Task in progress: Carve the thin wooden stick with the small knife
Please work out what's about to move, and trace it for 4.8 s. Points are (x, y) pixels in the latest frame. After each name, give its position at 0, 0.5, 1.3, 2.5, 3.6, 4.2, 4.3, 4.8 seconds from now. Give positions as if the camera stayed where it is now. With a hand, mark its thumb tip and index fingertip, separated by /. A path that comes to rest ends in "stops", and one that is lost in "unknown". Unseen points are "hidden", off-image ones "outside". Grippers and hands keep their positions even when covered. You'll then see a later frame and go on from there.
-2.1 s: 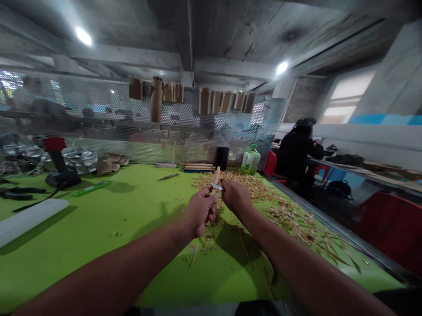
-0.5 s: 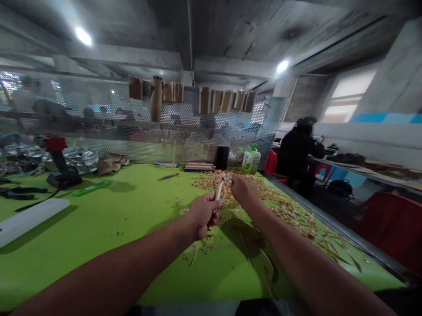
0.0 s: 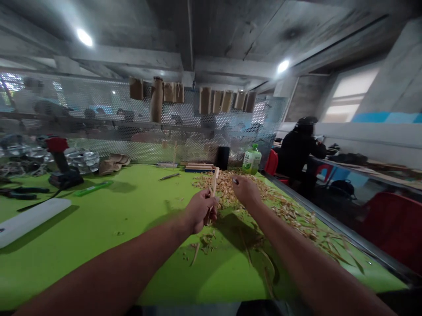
thin wooden stick: (214, 188) (215, 184) (230, 195) (220, 191) (236, 197) (214, 184) (215, 183) (234, 198)
small knife with orange handle: (236, 182) (220, 188) hidden (243, 179) hidden (220, 188) (221, 188) (251, 181)
left hand: (219, 199)/(219, 196) (219, 201)/(220, 195) (232, 211)/(232, 206) (219, 195)/(224, 203) (231, 205)/(233, 211) (218, 194)/(216, 194) (217, 195)/(216, 196) (231, 207)/(233, 205)
right hand: (236, 183)/(232, 180) (224, 187)/(222, 188) unknown

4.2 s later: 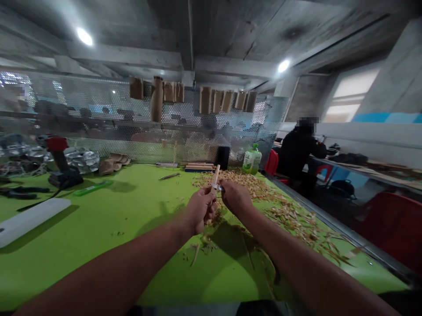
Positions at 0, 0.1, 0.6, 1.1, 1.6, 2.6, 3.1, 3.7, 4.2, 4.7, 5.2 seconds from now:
thin wooden stick: (214, 183) (215, 183) (234, 198) (214, 181) (214, 181) (231, 194) (214, 181) (214, 182) (220, 193) (213, 188) (216, 182)
small knife with orange handle: (220, 188) (220, 187) (250, 181) (220, 187) (219, 190) (219, 188) (219, 188) (219, 188) (232, 180) (227, 184) (221, 187)
left hand: (218, 193)/(215, 194) (217, 195)/(216, 196) (230, 207)/(233, 205) (219, 192)/(217, 191) (218, 193)/(216, 193) (228, 205)/(231, 203) (215, 191)/(218, 191) (216, 193)/(218, 191) (222, 203)/(227, 202) (218, 194)/(218, 185) (219, 196)/(222, 189)
right hand: (222, 188)/(220, 188) (224, 187)/(222, 187) (250, 182)/(247, 183) (221, 188)/(219, 187) (221, 189)/(219, 188) unknown

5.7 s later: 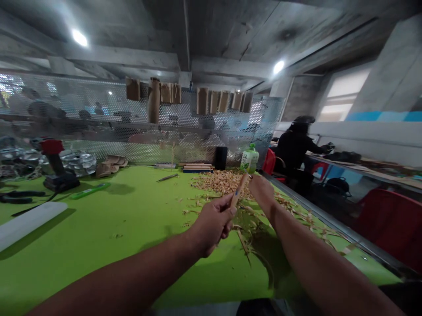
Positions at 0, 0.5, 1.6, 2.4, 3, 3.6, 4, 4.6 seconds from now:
thin wooden stick: (237, 196) (214, 182) (218, 199) (206, 210) (211, 208) (210, 211) (207, 214) (210, 212)
small knife with orange handle: (251, 177) (220, 187) hidden (217, 188) (236, 181) (222, 185) (230, 183) (226, 182)
left hand: (232, 208)/(234, 195) (218, 196)/(218, 186) (221, 203)/(224, 191) (215, 195)/(214, 200) (219, 199)/(220, 203) (218, 196)/(217, 200) (216, 193)/(216, 194) (221, 195)/(224, 194)
right hand: (251, 180)/(248, 181) (221, 188)/(219, 184) unknown

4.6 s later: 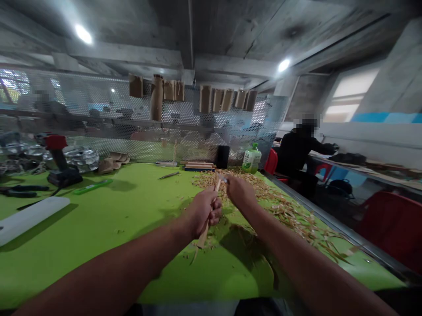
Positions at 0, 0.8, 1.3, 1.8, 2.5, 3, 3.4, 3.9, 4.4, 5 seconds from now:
thin wooden stick: (211, 211) (221, 221) (211, 212) (221, 218) (210, 211) stops
small knife with orange handle: (227, 181) (224, 185) (222, 188) (223, 186) (224, 184) (238, 179) (224, 182) (225, 184) (242, 179) (220, 186)
left hand: (222, 194)/(225, 193) (230, 202)/(233, 194) (221, 196)/(222, 193) (231, 203)/(232, 192) (218, 194)/(221, 192) (217, 193)/(222, 187) (220, 194)/(224, 189) stops

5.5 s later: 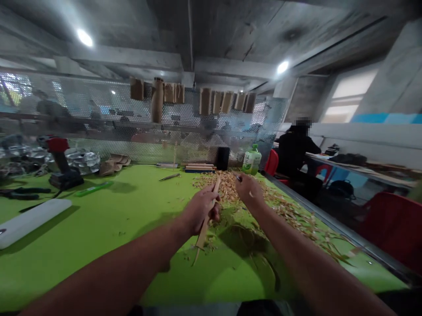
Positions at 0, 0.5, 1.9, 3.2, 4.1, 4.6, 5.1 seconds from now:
thin wooden stick: (209, 212) (211, 212) (215, 215) (207, 211) (211, 195) (215, 191) (220, 199)
small knife with orange handle: (239, 179) (222, 187) (245, 180) (242, 188) (223, 186) (220, 188) (250, 179)
left hand: (220, 194)/(224, 195) (220, 196)/(220, 199) (223, 197)/(227, 188) (217, 192)/(220, 184) (219, 196)/(217, 195) (222, 196)/(218, 195) (226, 200)/(231, 193)
right hand: (237, 179)/(234, 177) (226, 186)/(223, 184) (243, 181)/(240, 180) (239, 172)/(233, 176) (223, 188)/(219, 188) (224, 188)/(221, 190) (249, 180)/(247, 180)

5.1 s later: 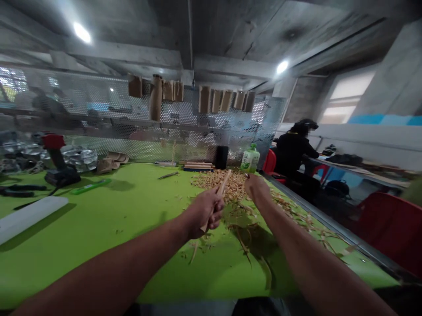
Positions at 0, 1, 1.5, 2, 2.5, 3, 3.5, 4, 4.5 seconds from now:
thin wooden stick: (218, 197) (215, 189) (214, 185) (211, 182) (215, 187) (218, 190) (212, 186) (218, 188) (224, 190)
small knife with orange handle: (248, 177) (220, 186) (234, 179) (215, 190) (224, 184) (243, 178) (217, 187) (227, 180) hidden
right hand: (247, 178)/(245, 179) (224, 184)/(221, 183) (230, 182)/(229, 180) (217, 189)/(213, 187) (226, 184)/(223, 182) (240, 179)/(238, 179) (220, 188)/(217, 188) (229, 182)/(227, 182) unknown

